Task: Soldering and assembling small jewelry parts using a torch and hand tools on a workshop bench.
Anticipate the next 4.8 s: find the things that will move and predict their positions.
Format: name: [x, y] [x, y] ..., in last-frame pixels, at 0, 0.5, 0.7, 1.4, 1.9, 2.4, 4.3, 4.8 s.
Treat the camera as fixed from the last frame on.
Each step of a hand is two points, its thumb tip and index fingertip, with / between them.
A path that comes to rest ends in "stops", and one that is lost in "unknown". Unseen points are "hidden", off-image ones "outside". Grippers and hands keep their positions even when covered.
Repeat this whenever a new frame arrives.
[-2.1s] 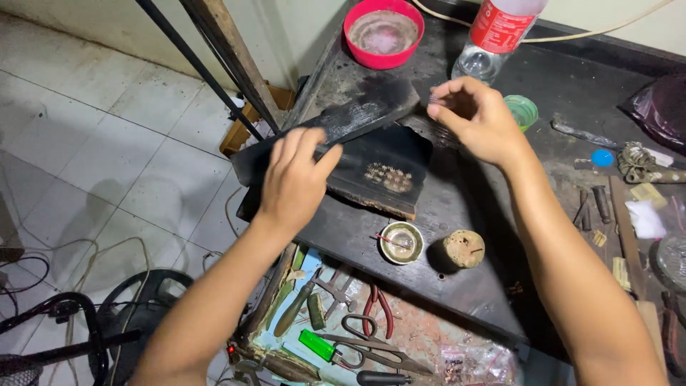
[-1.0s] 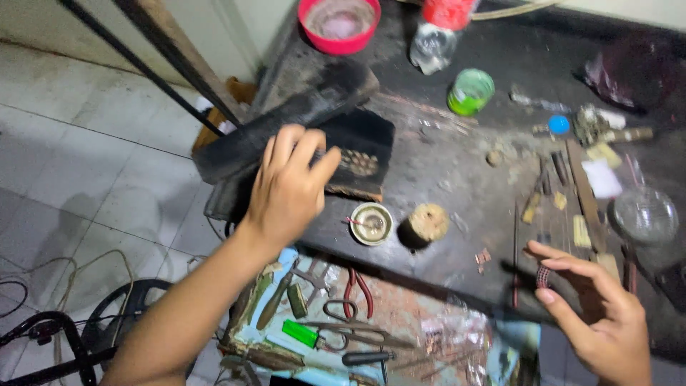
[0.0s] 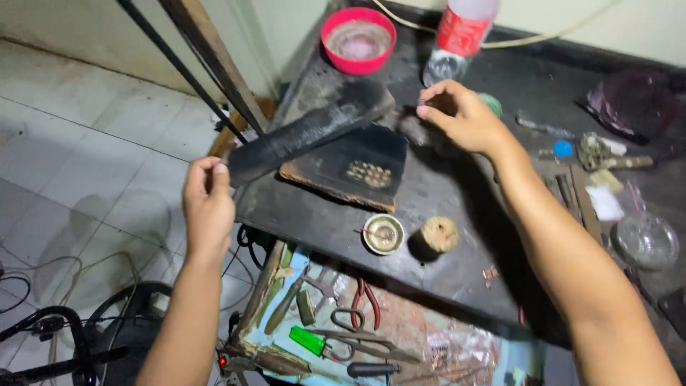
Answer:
long charred black block: [309, 131] [324, 144] [343, 164] [349, 157] stops
curved beaded copper jewelry piece: [422, 103] [421, 130] [444, 175] [480, 275] [454, 282] [448, 279] [470, 286] [459, 268]
left hand: [218, 167]/[222, 161] [220, 153]/[224, 148] [243, 145]/[248, 141] [380, 239]/[389, 238] [392, 244]/[394, 246] [439, 284]/[442, 284] unknown
right hand: [423, 115]/[426, 100] [421, 139]/[423, 122] [447, 188]/[447, 168] [471, 285]/[495, 263] [450, 291]/[466, 279] [447, 287]/[455, 278] [462, 291]/[477, 285] [456, 272]/[477, 267]

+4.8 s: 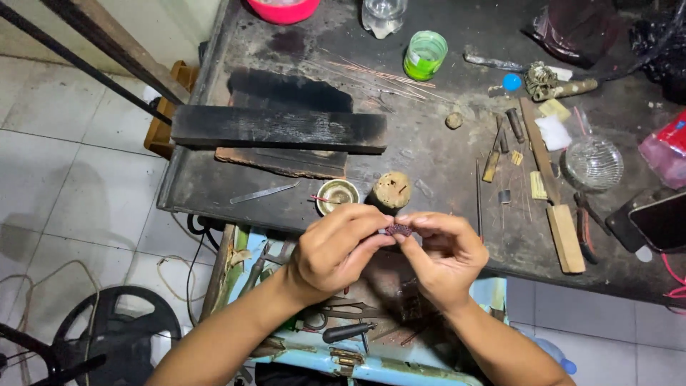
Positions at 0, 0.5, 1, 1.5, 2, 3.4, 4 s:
curved beaded copper jewelry piece: [399, 229] [379, 229] [378, 228] [378, 232] [407, 204] [440, 188] [388, 219]
left hand: [388, 232]/[390, 223] [369, 218]/[372, 221] [375, 243]/[366, 244] [386, 287]/[373, 282] [330, 243]/[324, 243] [279, 273]/[279, 264] [281, 278]/[282, 272]
right hand: [397, 233]/[416, 225] [378, 233]/[386, 230] [382, 240]/[390, 239] [386, 237]/[394, 224] [407, 204]/[422, 198] [440, 191]/[455, 184] [386, 220]/[395, 218]

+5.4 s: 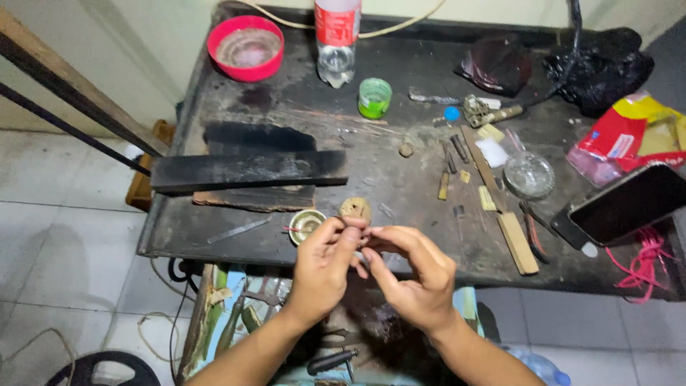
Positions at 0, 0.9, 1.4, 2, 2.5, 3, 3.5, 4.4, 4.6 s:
thin red-handled needle file: hidden [350, 249] [354, 261] [357, 263] stops
left hand: [356, 237]/[366, 223] [361, 261]/[356, 245] [364, 259]/[361, 248] [360, 261]/[351, 218] [362, 258]/[354, 220] [365, 261]/[355, 221] [365, 265]/[355, 224] stops
right hand: [373, 252]/[380, 229] [369, 230]/[375, 223] [371, 235]/[369, 220] [369, 235]/[370, 226] [372, 235]/[371, 227] [371, 234]/[372, 228] [369, 239]/[377, 232] stops

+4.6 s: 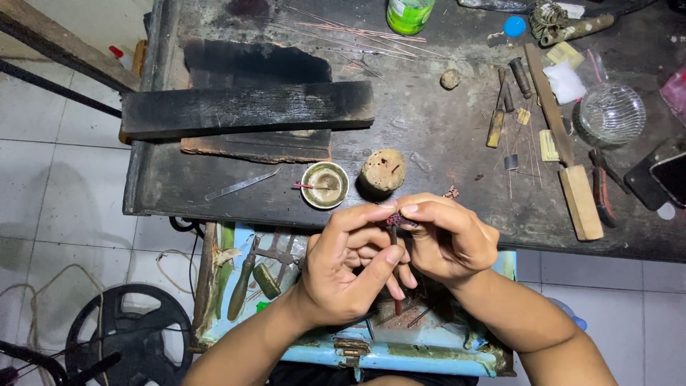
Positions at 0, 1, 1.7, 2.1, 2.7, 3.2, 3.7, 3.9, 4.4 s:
curved beaded copper jewelry piece: [398, 220] [398, 220] [390, 201] [415, 191] [377, 212] [406, 180] [414, 177] [409, 185] [400, 191]
thin red-handled needle file: [396, 264] [393, 264] [391, 263] [390, 260] [366, 250] [367, 241] [395, 223] stops
left hand: [395, 257]/[388, 205] [394, 257]/[385, 206] [387, 248]/[371, 193] [390, 252]/[375, 187] [362, 210]/[367, 201] [371, 225]/[347, 190] [395, 234]/[390, 207] [396, 230]/[392, 209] [394, 229]/[393, 214]
right hand: [407, 214]/[414, 210] [406, 215]/[417, 210] [397, 210]/[408, 201] [419, 201]/[434, 191] [378, 216]/[415, 180] [410, 182]/[424, 183] [420, 182]/[436, 180] [411, 186]/[427, 189] [406, 189]/[419, 195]

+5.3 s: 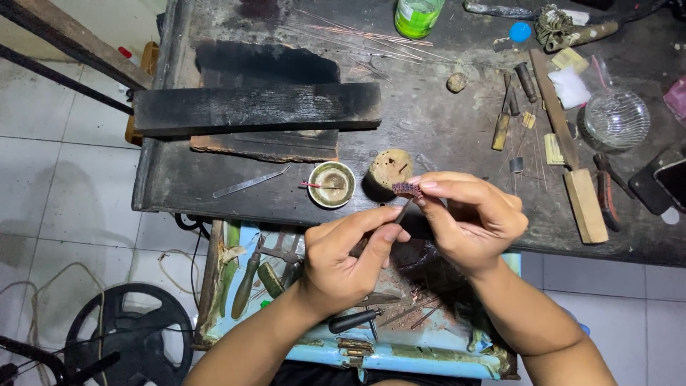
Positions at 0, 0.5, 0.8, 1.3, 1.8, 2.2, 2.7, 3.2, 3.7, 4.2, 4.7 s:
curved beaded copper jewelry piece: [406, 189] [413, 188] [429, 177] [420, 198] [346, 281] [352, 273] [364, 252] [371, 261] [380, 247] [440, 201] [360, 216]
thin red-handled needle file: [402, 214] [410, 215] [434, 279] hidden hidden hidden hidden hidden [355, 322] stops
left hand: [395, 222]/[401, 214] [406, 226]/[410, 219] [418, 290]/[410, 279] [423, 282]/[412, 278] [373, 213]/[391, 206] [402, 211]/[412, 213] [412, 218]/[411, 226] [433, 265]/[420, 272] [381, 270]/[354, 247] [334, 202]/[334, 204] [351, 214]/[350, 209]
right hand: [416, 192]/[428, 195] [421, 188]/[433, 193] [443, 180]/[455, 177] [425, 204]/[437, 205] [363, 305]/[365, 295] [368, 293]/[361, 269] [379, 269]/[371, 251] [381, 278]/[373, 242] [395, 252]/[386, 243] [448, 213]/[450, 210] [388, 215]/[388, 211]

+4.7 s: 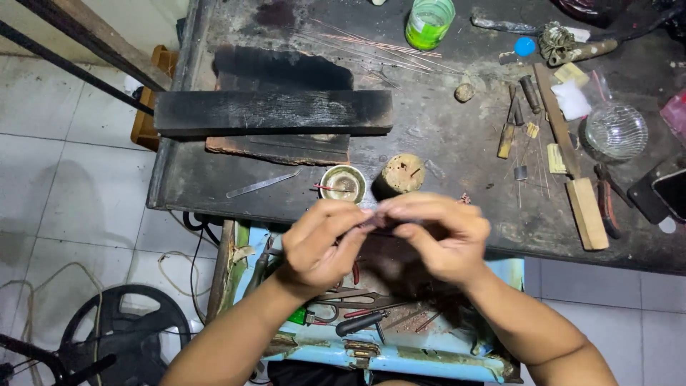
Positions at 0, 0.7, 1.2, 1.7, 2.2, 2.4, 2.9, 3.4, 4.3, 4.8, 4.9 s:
curved beaded copper jewelry piece: [377, 219] [342, 206] [358, 216] [363, 219] [370, 235] [374, 241] [380, 244] [383, 244] [379, 236] stops
tiny copper jewelry part: hidden hidden [460, 204] [431, 217] [390, 235] [388, 239] [391, 244] [393, 243] [394, 239] [384, 240] [385, 240]
left hand: [369, 217]/[369, 212] [343, 206]/[337, 192] [353, 218]/[352, 206] [355, 220]/[356, 206] [363, 231]/[366, 225] [368, 239]/[369, 229] [374, 245]/[374, 233] [377, 246]/[380, 235] [370, 232]/[376, 229] stops
right hand: [404, 218]/[404, 215] [455, 202]/[457, 188] [462, 213]/[458, 202] [467, 209]/[462, 207] [400, 235]/[397, 231] [387, 247]/[390, 233] [394, 256]/[392, 247] [393, 251]/[393, 246] [387, 243]/[391, 230] [384, 237]/[386, 232] [385, 237]/[387, 234]

